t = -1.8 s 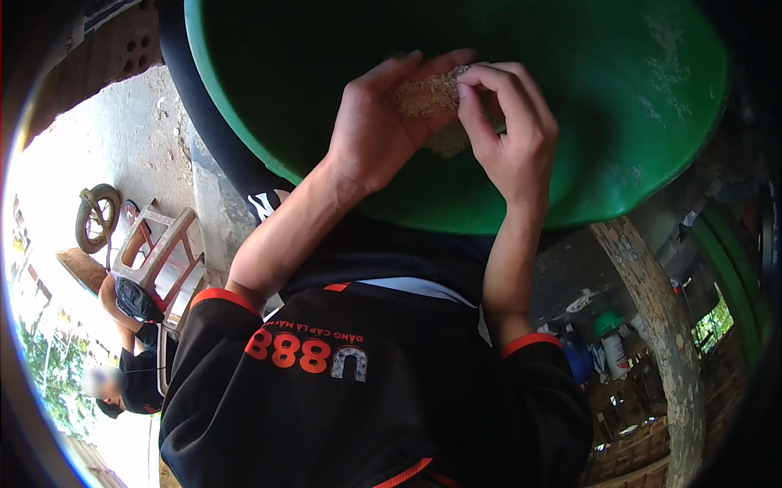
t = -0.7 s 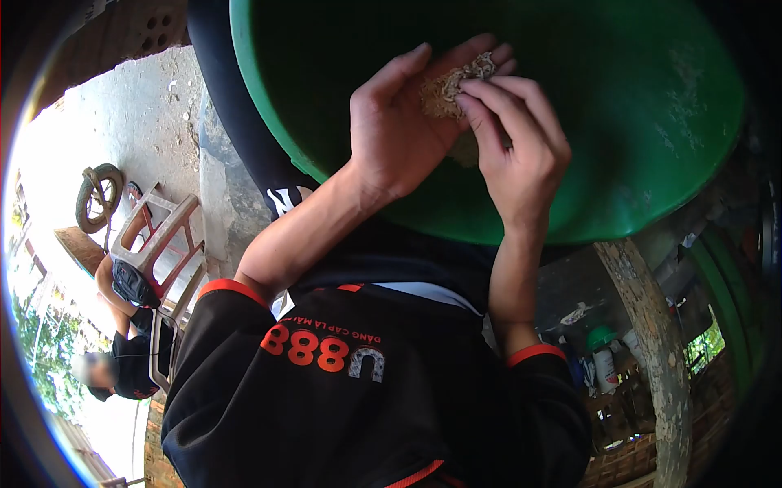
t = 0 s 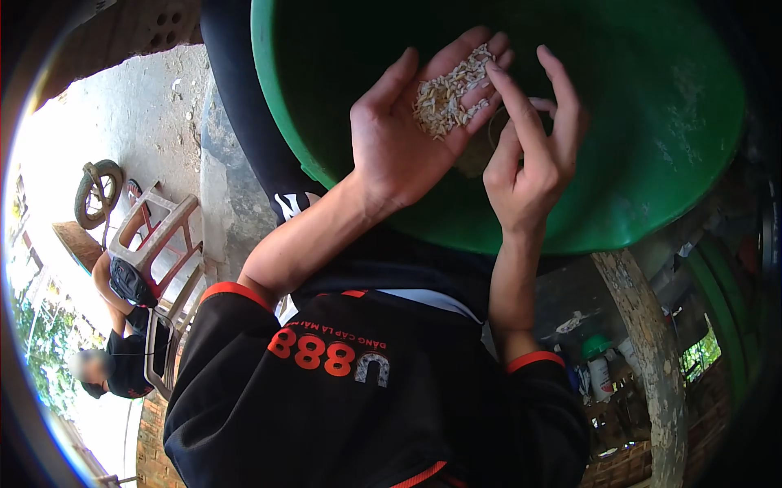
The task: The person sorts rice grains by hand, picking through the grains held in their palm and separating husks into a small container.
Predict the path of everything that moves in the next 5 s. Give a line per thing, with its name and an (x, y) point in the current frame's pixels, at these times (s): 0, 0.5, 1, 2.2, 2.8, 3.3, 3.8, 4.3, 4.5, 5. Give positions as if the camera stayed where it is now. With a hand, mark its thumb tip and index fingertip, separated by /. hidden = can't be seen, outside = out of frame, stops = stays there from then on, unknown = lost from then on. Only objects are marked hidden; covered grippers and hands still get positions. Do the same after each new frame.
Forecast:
handful of rice grains: (447, 96) (451, 101) (446, 103) (439, 101) (441, 105) (446, 113) stops
left hand: (407, 48)/(480, 31) (414, 49)/(489, 36) (414, 51)/(484, 37) (410, 48)/(474, 31) (398, 41)/(467, 21) (411, 49)/(486, 39) (418, 48)/(490, 38) (430, 54)/(493, 48) stops
right hand: (515, 118)/(486, 72) (494, 116)/(473, 78) (489, 120)/(459, 90) (512, 117)/(473, 73) (478, 101)/(472, 76) (470, 89)/(474, 80) (540, 141)/(545, 131) (480, 129)/(486, 116) stops

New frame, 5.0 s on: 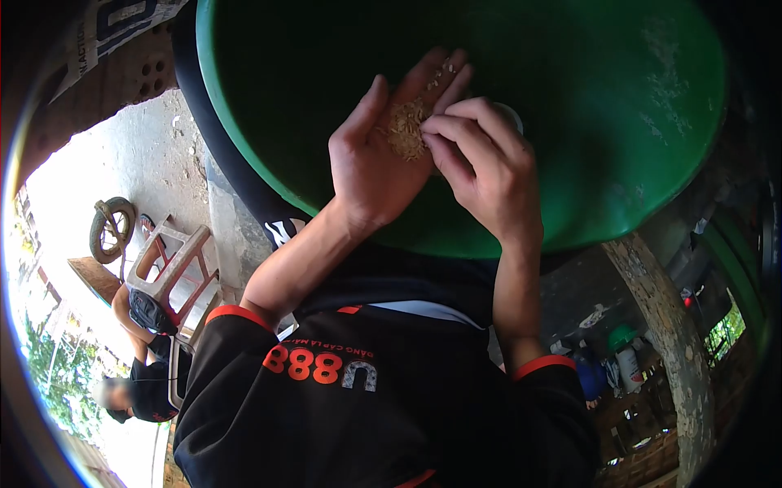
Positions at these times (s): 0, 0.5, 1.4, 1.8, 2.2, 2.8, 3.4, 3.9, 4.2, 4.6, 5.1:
handful of rice grains: (407, 129) (404, 127) (397, 123) (397, 123) (404, 125) (406, 125) (398, 122) (375, 110) (376, 120) (402, 121) (396, 124)
left hand: (374, 75)/(441, 53) (371, 73)/(434, 50) (364, 74)/(423, 46) (363, 74)/(422, 46) (368, 73)/(434, 48) (369, 73)/(437, 46) (365, 81)/(422, 50) (348, 74)/(426, 38) (377, 92)/(414, 43) (374, 77)/(431, 46) (365, 79)/(419, 53)
right hand: (432, 138)/(434, 125) (459, 123)/(462, 112) (423, 139)/(428, 127) (490, 121)/(485, 115) (482, 130)/(487, 119) (640, 184)/(619, 287) (215, 282)/(209, 265) (57, 333)/(61, 312) (137, 310)/(135, 291) (171, 298)/(151, 266) (505, 166)/(493, 122)

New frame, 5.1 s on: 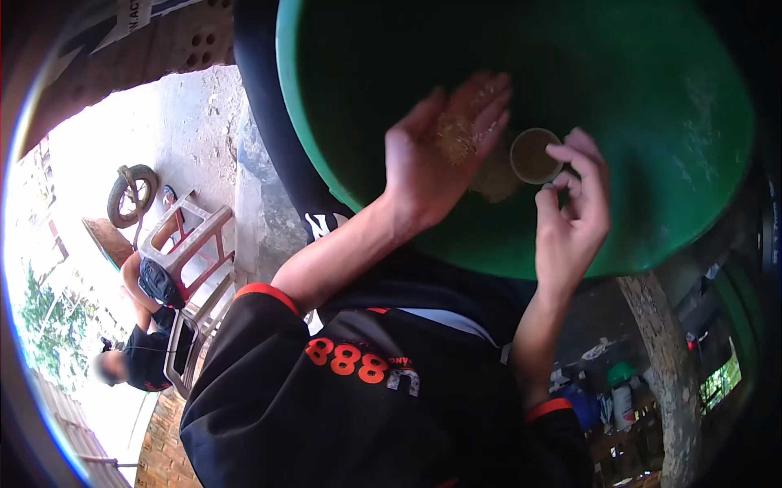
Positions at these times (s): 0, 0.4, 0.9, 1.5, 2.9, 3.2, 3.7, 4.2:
handful of rice grains: (456, 137) (467, 146) (470, 146) (469, 145) (468, 141) (468, 140) (461, 135) (466, 147)
left hand: (434, 87)/(485, 72) (458, 99)/(509, 97) (457, 92)/(511, 87) (458, 92)/(511, 85) (440, 84)/(501, 75) (439, 84)/(504, 75) (433, 83)/(491, 68) (449, 87)/(513, 79)
right hand: (551, 192)/(549, 150) (488, 151)/(494, 134) (499, 147)/(511, 138) (537, 148)/(548, 131) (494, 128)/(494, 117) (516, 119)/(509, 104) (547, 137)/(545, 117) (487, 144)/(488, 124)

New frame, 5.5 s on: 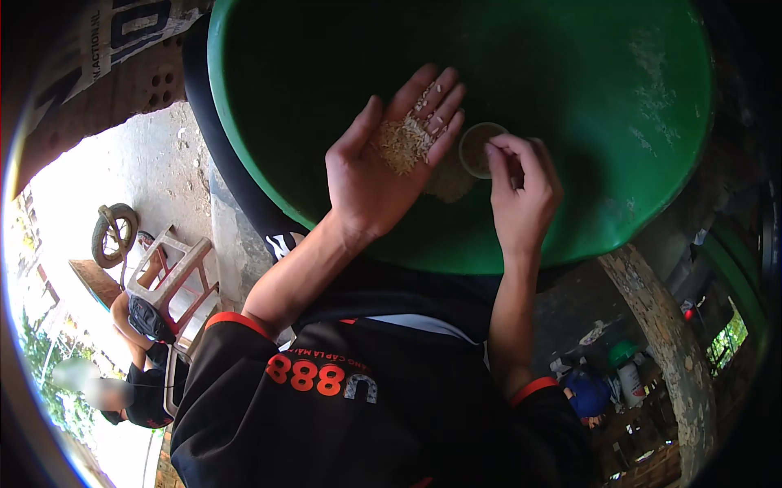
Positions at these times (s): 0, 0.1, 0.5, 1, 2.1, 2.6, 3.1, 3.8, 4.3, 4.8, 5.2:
handful of rice grains: (403, 142) (409, 143) (400, 148) (405, 156) (412, 158) (410, 158) (411, 149) (413, 170) (432, 165) (412, 187) (398, 209)
left hand: (372, 91)/(432, 69) (375, 91)/(435, 69) (370, 95)/(437, 75) (375, 98)/(449, 81) (389, 100)/(461, 91) (390, 100)/(454, 91) (390, 99)/(449, 89) (390, 126)/(449, 112) (415, 133)/(471, 136) (391, 160)/(458, 152) (350, 167)/(434, 186)
right hand: (494, 151)/(498, 140) (469, 149)/(474, 136) (424, 147)/(421, 127) (419, 138)/(416, 119) (433, 138)/(436, 131) (433, 142)/(438, 131) (497, 141)/(498, 137) (441, 154)/(443, 146) (477, 185)/(464, 179) (511, 177)/(513, 172) (400, 262)/(386, 258)

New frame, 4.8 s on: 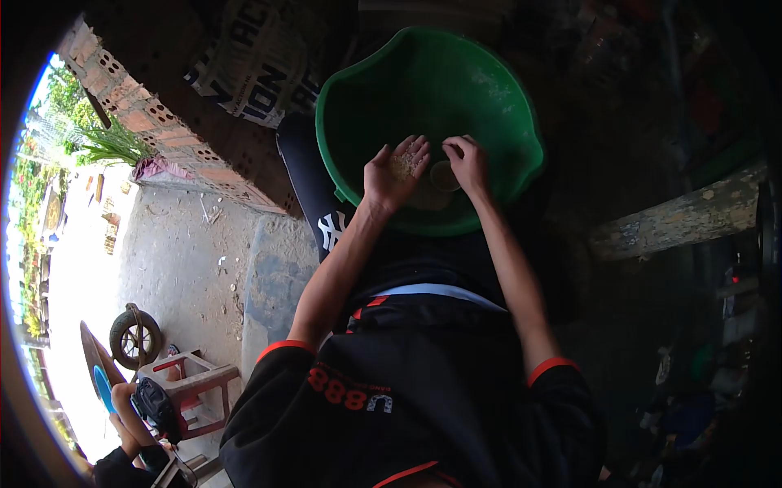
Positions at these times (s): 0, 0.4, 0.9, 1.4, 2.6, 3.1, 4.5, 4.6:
left hand: (387, 146)/(414, 136) (370, 152)/(406, 140) (373, 150)/(407, 140) (369, 151)/(399, 136) (374, 147)/(405, 138) stops
right hand: (446, 144)/(446, 141) (400, 166)/(392, 159) (387, 171)/(382, 166) (449, 159)/(447, 156) (398, 168)/(397, 162) (408, 159)/(406, 157) (399, 167)/(396, 161) (398, 167)/(396, 162)

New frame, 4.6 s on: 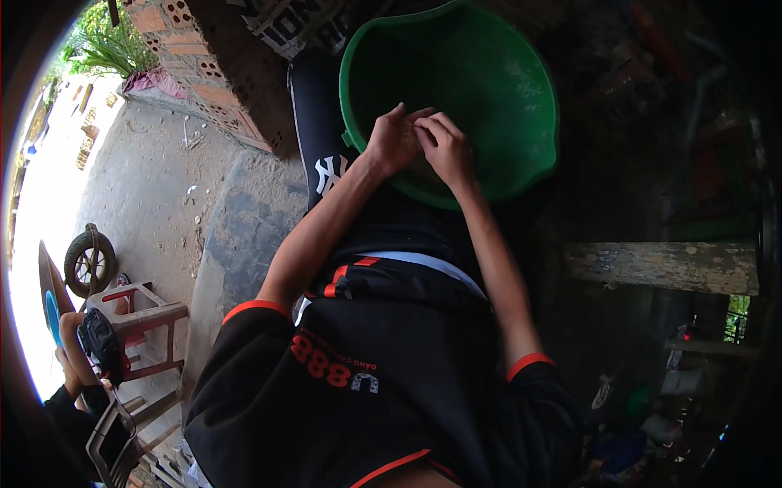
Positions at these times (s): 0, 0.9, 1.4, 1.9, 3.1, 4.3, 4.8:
left hand: (401, 103)/(436, 109) (397, 104)/(430, 105) (400, 105)/(436, 110) (396, 103)/(429, 105) (389, 100)/(433, 106) (383, 95)/(429, 102) (382, 96)/(427, 102)
right hand: (418, 128)/(419, 122) (456, 127)/(457, 122) (416, 135)/(415, 128) (455, 124)/(456, 120) (415, 122)/(416, 121) (415, 130)/(416, 123) (420, 122)/(420, 119)

